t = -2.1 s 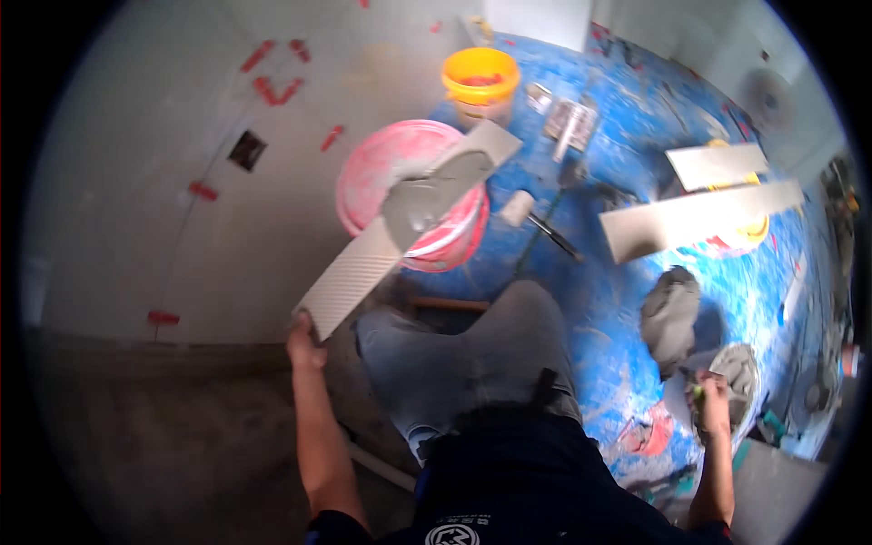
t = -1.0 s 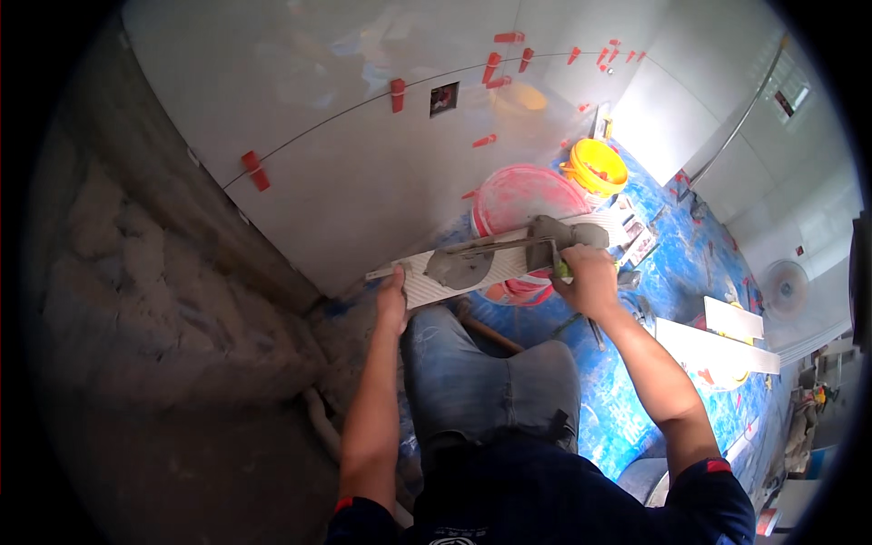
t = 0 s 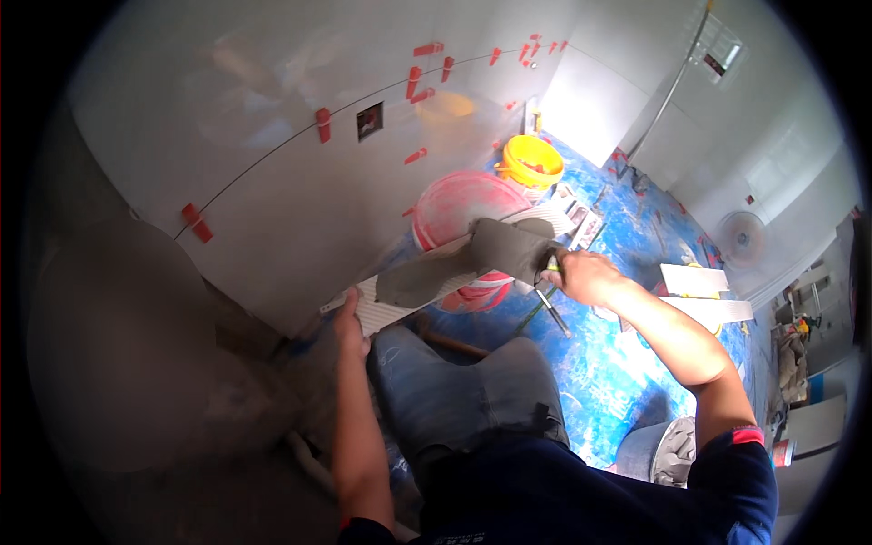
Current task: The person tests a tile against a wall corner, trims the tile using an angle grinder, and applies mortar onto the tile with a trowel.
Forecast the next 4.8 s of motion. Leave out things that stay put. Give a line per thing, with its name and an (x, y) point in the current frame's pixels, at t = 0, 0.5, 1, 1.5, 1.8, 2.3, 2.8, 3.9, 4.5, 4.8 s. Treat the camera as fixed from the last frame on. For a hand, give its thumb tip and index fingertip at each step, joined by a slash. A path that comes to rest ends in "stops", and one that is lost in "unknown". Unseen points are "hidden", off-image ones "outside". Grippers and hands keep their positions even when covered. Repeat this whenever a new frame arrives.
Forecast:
long narrow tile strip: (461, 263) (477, 248) (493, 244) (481, 239) (499, 243) (502, 236) (496, 238) (493, 243) (519, 229) (509, 234)
green-handled trowel: (525, 256) (574, 231) (597, 222) (612, 250) (562, 255) (621, 224) (611, 264) (585, 178) (556, 191) (553, 178)
left hand: (351, 288)/(358, 286) (362, 273)/(373, 273) (365, 275)/(372, 276) (361, 272)/(370, 271) (376, 275)/(387, 277) (384, 264)/(397, 268) (377, 265)/(388, 266) (370, 277)/(373, 282) (389, 254)/(396, 279) (383, 268)/(382, 270)
right hand: (547, 273)/(561, 262) (590, 224)/(602, 247) (606, 229)/(618, 239) (621, 264)/(615, 276) (565, 286)/(574, 281) (628, 240)/(634, 243) (620, 281)/(614, 293) (594, 191)/(601, 202) (564, 189)/(557, 205) (576, 186)/(564, 204)

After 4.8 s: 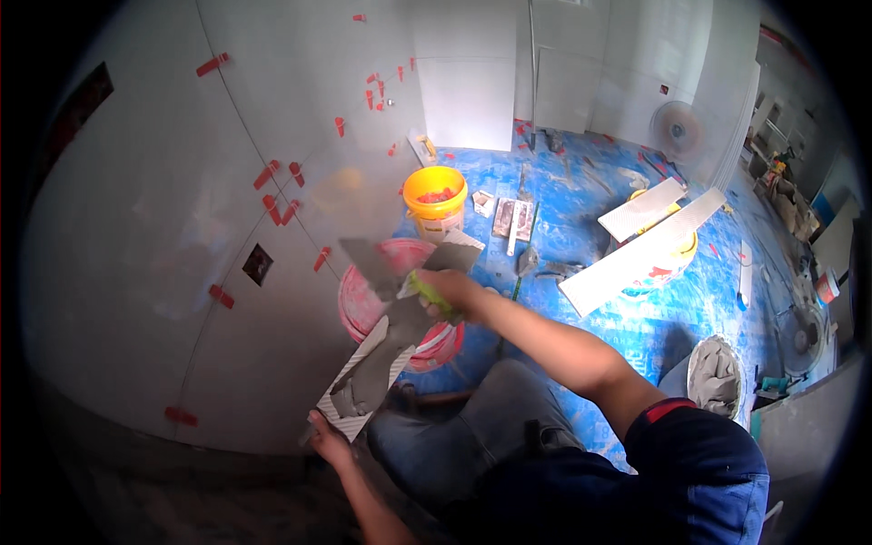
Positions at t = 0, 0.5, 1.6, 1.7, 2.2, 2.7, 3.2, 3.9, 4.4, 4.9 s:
long narrow tile strip: (405, 327) (409, 323) (409, 324) (410, 326) (409, 320) (395, 349) (388, 369) (392, 374) (391, 380) (380, 394)
green-handled trowel: (392, 279) (476, 255) (512, 252) (512, 248) (494, 240) (458, 283) (393, 425) (441, 394) (397, 464) (391, 433)
left hand: (312, 413)/(318, 408) (317, 403)/(328, 396) (327, 412)/(336, 403) (325, 414)/(334, 406) (324, 411)/(331, 405) (319, 421)/(334, 417) (317, 434)/(330, 433) (322, 436)/(334, 433) (324, 437)/(336, 435) (319, 451)/(327, 442)
right hand: (417, 273)/(417, 295) (494, 272)/(488, 286) (521, 267)/(533, 268) (521, 264)/(535, 267) (502, 234)/(502, 247) (483, 269)/(479, 286) (421, 404)/(434, 422) (472, 390)/(472, 398) (427, 463)/(441, 458) (414, 427)/(432, 434)

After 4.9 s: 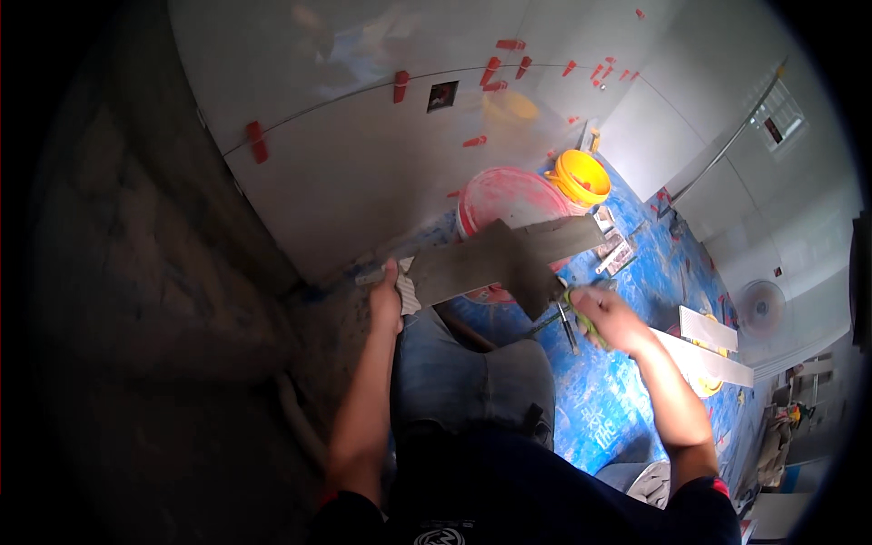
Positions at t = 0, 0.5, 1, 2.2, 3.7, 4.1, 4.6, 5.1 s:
long narrow tile strip: (499, 259) (515, 262) (507, 253) (496, 260) (486, 264) (513, 251) (551, 244) (543, 241)
green-handled trowel: (538, 286) (490, 240) (550, 235) (478, 299) (466, 333) (561, 341) (713, 449) (658, 444)
left hand: (392, 262)/(397, 263) (395, 257)/(406, 279) (396, 253)/(404, 262) (378, 269)/(396, 272) (377, 290)/(387, 301) (396, 288)/(401, 283) (456, 289)/(469, 272) (454, 282)/(463, 281)
right hand: (576, 292)/(572, 313) (512, 251)/(521, 247) (583, 234)/(591, 253) (535, 302)/(501, 316) (496, 373)/(504, 356) (589, 380)/(589, 370) (716, 462)/(706, 463) (651, 443)/(641, 444)

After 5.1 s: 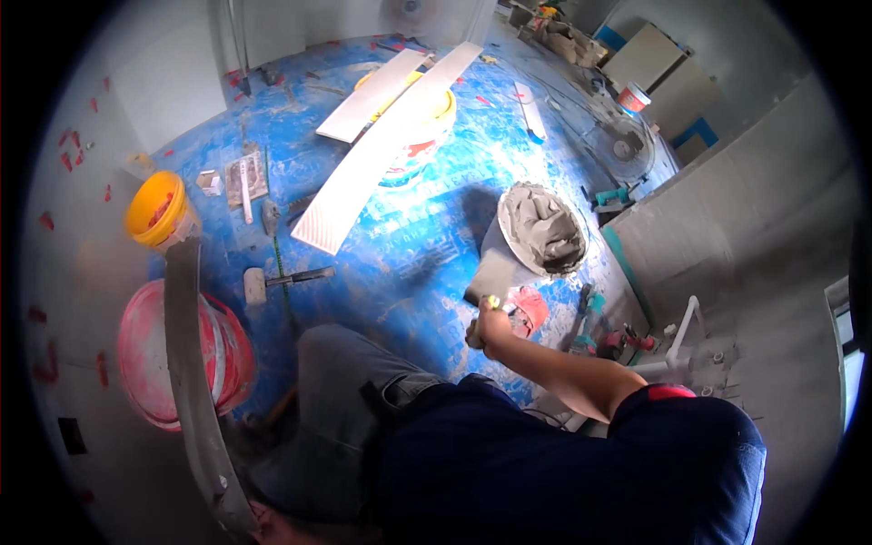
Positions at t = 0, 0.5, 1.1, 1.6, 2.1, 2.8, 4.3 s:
long narrow tile strip: (188, 381) (190, 459) (206, 495) (214, 508) (217, 516) (217, 517) (183, 424)
green-handled trowel: (489, 286) (251, 537) outside outside outside outside (524, 194)
left hand: (238, 513)/(236, 504) outside outside outside outside outside (228, 530)/(214, 515)
right hand: (481, 298)/(476, 312) (267, 518)/(289, 539) outside outside outside outside/(192, 544) (593, 187)/(565, 215)

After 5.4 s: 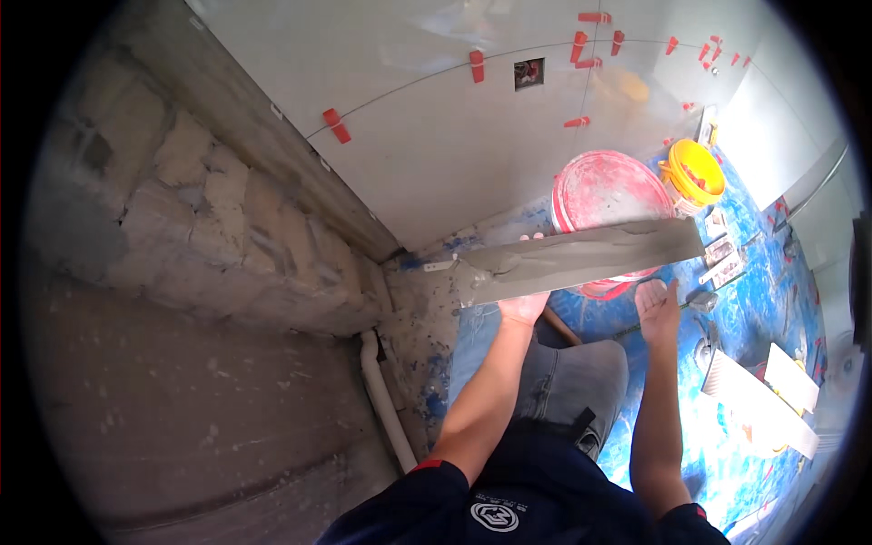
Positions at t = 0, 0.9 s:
long narrow tile strip: (579, 259) (533, 264)
left hand: (496, 256)/(519, 233) (441, 259)/(472, 231)
right hand: (676, 280)/(651, 274) (637, 264)/(629, 251)

